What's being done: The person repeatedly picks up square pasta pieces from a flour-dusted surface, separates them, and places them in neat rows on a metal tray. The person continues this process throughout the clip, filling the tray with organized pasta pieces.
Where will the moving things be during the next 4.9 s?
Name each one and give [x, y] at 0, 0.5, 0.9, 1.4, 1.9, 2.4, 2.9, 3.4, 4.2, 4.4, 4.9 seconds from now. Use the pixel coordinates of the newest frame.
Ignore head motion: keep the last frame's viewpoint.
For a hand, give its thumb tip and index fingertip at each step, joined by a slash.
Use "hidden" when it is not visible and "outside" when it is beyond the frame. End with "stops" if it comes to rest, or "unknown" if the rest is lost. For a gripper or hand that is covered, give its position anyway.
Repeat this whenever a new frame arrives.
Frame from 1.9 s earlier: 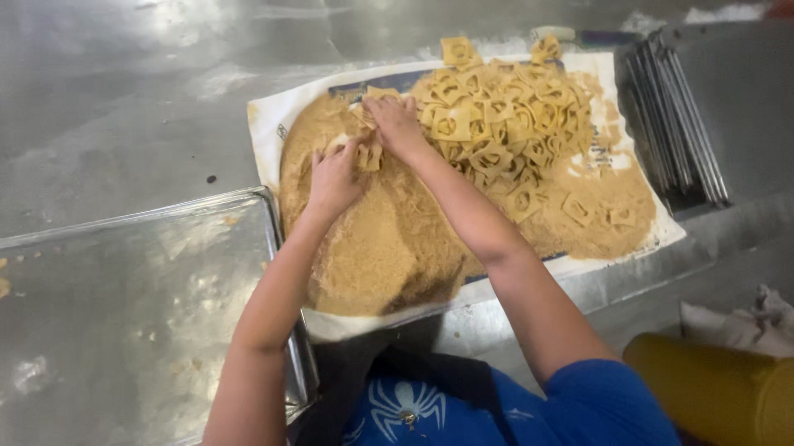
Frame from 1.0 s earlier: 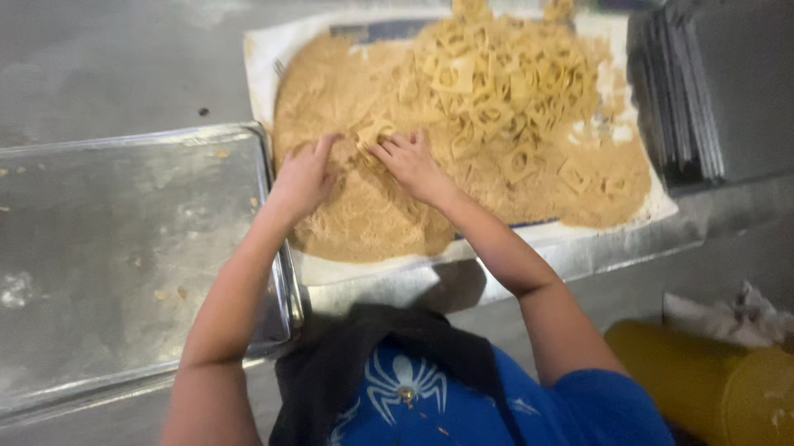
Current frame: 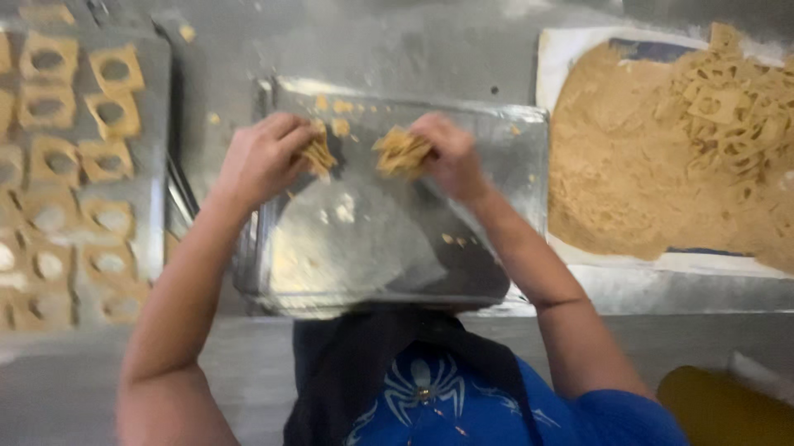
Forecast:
handful of square pasta pieces: [316, 151] [332, 164] [350, 217] [348, 252] [341, 282] [334, 267] [360, 272] [388, 249] [419, 211] [421, 217] [401, 218]
handful of square pasta pieces: [401, 151] [385, 159] [398, 213] [391, 243] [386, 263] [377, 268] [407, 237] [433, 138] [417, 172] stops
left hand: [307, 152]/[315, 133] [332, 175]/[341, 162] [347, 202]/[362, 187] [336, 240]/[345, 225] [332, 277]/[340, 259] [329, 261]/[331, 248] [354, 274]/[357, 258] [387, 252]/[386, 241] [408, 223]/[413, 201] [411, 228]/[419, 222] [390, 204]/[394, 190]
right hand: [418, 149]/[420, 132] [405, 167]/[397, 152] [413, 200]/[403, 185] [405, 231]/[396, 218] [393, 263]/[390, 252] [384, 256]/[380, 243] [416, 240]/[411, 228] [445, 148]/[450, 139] [430, 208]/[431, 179] [428, 211]/[432, 190] [409, 230]/[412, 214]

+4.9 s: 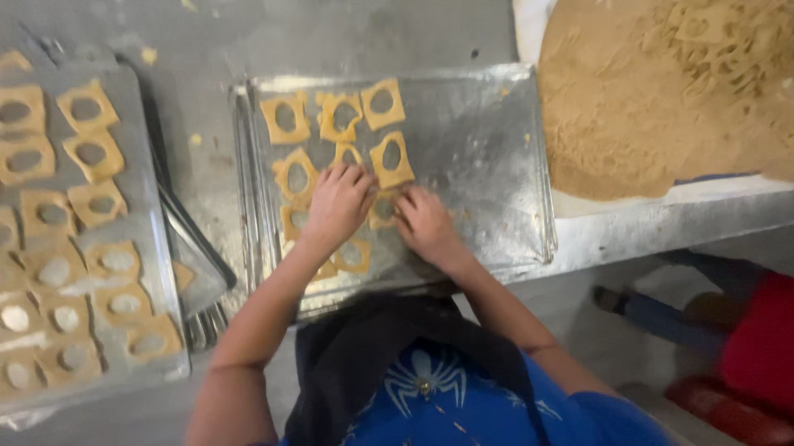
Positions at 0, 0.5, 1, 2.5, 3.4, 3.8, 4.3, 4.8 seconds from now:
handful of square pasta pieces: hidden hidden hidden [427, 81] [429, 91] [436, 131] [444, 137] [429, 110]
handful of square pasta pieces: hidden hidden hidden [505, 95] [533, 133] [526, 105] [498, 113] [511, 123]
left hand: [372, 194]/[374, 180] [411, 191]/[419, 160] [522, 79]/[532, 32] [421, 102]/[434, 72] [450, 98]/[422, 93] [457, 157]/[467, 146] [470, 176]/[463, 152] [442, 118]/[435, 113]
right hand: [394, 218]/[395, 201] [447, 185]/[454, 169] [568, 118]/[569, 107] [506, 106]/[514, 87] [518, 138]/[521, 137] [517, 119]/[518, 110] [501, 122]/[503, 109] [525, 118]/[532, 103]

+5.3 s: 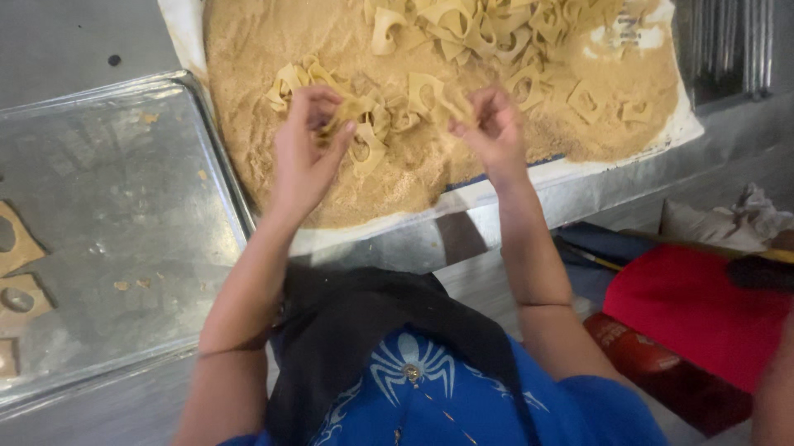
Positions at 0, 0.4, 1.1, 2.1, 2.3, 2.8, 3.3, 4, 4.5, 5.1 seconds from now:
handful of square pasta pieces: [333, 114] [301, 121] [286, 141] [283, 126] [314, 130] [322, 149] [317, 131] [354, 146] [313, 119] [323, 78]
handful of square pasta pieces: [457, 109] [397, 139] [348, 93] [363, 144] [372, 137] [368, 140] [401, 129] [435, 123] [448, 84] [361, 61]
left hand: [356, 130]/[343, 103] [306, 148]/[298, 112] [303, 157]/[287, 116] [297, 135]/[280, 94] [313, 144]/[309, 100] [326, 171]/[335, 133] [327, 140]/[320, 110] [379, 185]/[387, 147] [329, 150]/[324, 98] [338, 119]/[355, 91]
right hand: [450, 119]/[460, 114] [401, 156]/[399, 150] [343, 118]/[336, 109] [355, 171]/[362, 133] [369, 162]/[374, 131] [362, 163]/[364, 124] [390, 152]/[404, 94] [434, 133]/[434, 127] [444, 97]/[454, 62] [369, 98]/[364, 37]

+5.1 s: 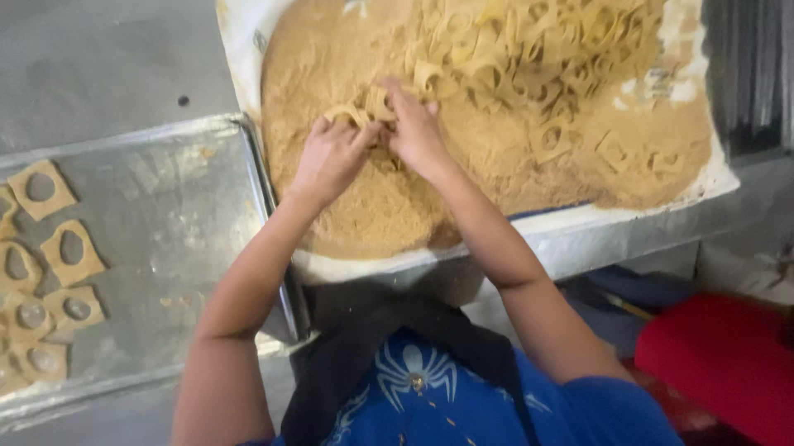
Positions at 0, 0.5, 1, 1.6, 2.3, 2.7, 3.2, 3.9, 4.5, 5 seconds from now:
handful of square pasta pieces: [347, 119] [352, 140] [294, 112] [356, 142] [320, 173] [335, 220] [364, 216] [330, 252] [301, 272] hidden
handful of square pasta pieces: [382, 104] [410, 84] [433, 80] [460, 112] [359, 158] [407, 144] [407, 179] [369, 231] [426, 196] hidden
left hand: [360, 154]/[376, 131] [367, 163]/[354, 115] [304, 119]/[290, 86] [358, 157]/[349, 117] [312, 167]/[312, 149] [328, 223]/[343, 203] [361, 209]/[364, 199] [331, 247]/[334, 235] [303, 276]/[297, 248] [405, 206]/[412, 184]
right hand: [387, 136]/[386, 84] [405, 103]/[408, 69] [430, 107]/[442, 65] [457, 129]/[433, 110] [373, 151]/[360, 136] [409, 131]/[405, 121] [418, 167]/[412, 153] [377, 235]/[374, 223] [438, 189]/[443, 170] [500, 117]/[506, 105]

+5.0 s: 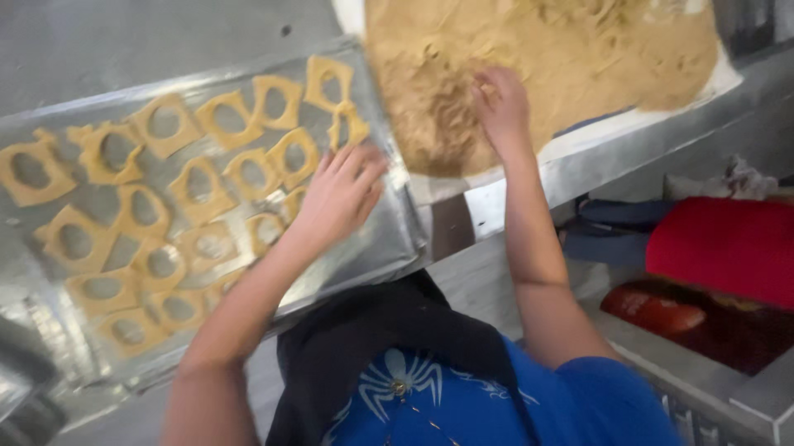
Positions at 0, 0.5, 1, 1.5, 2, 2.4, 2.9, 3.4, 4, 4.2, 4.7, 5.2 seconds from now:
metal baking tray: [211, 211] [211, 211] [211, 211] [211, 211] [211, 211] [211, 211] [211, 211] [211, 211] [211, 211] [211, 211] [211, 211] [195, 258]
square pasta piece with hole: hidden [336, 58] [335, 59] [289, 106] [253, 159] [221, 207] [237, 229] stops
square pasta piece with hole: hidden [368, 61] [363, 66] [344, 99] [305, 158] [265, 205] stops
square pasta piece with hole: hidden hidden hidden hidden hidden hidden [422, 82] [436, 87] [356, 160] [348, 205] [349, 233] [349, 233]
left hand: [375, 191]/[381, 167] [331, 75]/[322, 63] [321, 86]/[330, 70] [316, 123]/[311, 109] [246, 189]/[250, 173] [258, 204]/[252, 180] [414, 96]/[412, 76] [420, 70]/[420, 64] [348, 181]/[344, 169] [342, 234]/[344, 216] [358, 263]/[348, 234] [264, 283]/[240, 286]
right hand: [471, 84]/[477, 71] [367, 76]/[363, 58] [366, 62]/[367, 60] [354, 103]/[354, 93] [337, 144]/[336, 135] [335, 156]/[333, 149] [437, 99]/[438, 82] [457, 83]/[451, 68] [390, 166]/[389, 157] [388, 209]/[373, 210] [329, 62]/[321, 44] [301, 82]/[313, 72]

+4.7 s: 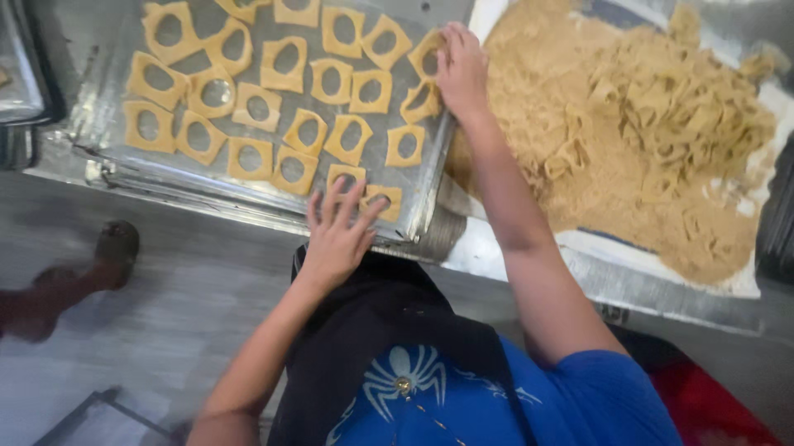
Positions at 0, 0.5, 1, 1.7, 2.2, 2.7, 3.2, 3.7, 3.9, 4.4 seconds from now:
metal baking tray: [283, 93] [264, 117] [147, 57] outside outside hidden hidden hidden hidden hidden
square pasta piece with hole: hidden hidden hidden hidden hidden hidden [446, 80] [414, 88] [408, 89] [386, 40]
square pasta piece with hole: hidden hidden hidden hidden hidden hidden [480, 85] [459, 107] [476, 96] [469, 94]
left hand: [371, 231]/[378, 199] [274, 205]/[249, 198] [110, 173]/[98, 158] outside [228, 19]/outside [391, 61]/[410, 31] [436, 86]/[435, 73] [405, 121]/[430, 98] [386, 111]/[400, 85] [383, 37]/[391, 42]
right hand: [441, 51]/[443, 33] [409, 53]/[422, 52] [364, 58]/[372, 63] [251, 24]/[262, 11] [245, 85]/[261, 69] [461, 78]/[470, 69] [486, 91]/[490, 81] [457, 125]/[468, 108] [471, 104]/[482, 86] [458, 94]/[469, 91]

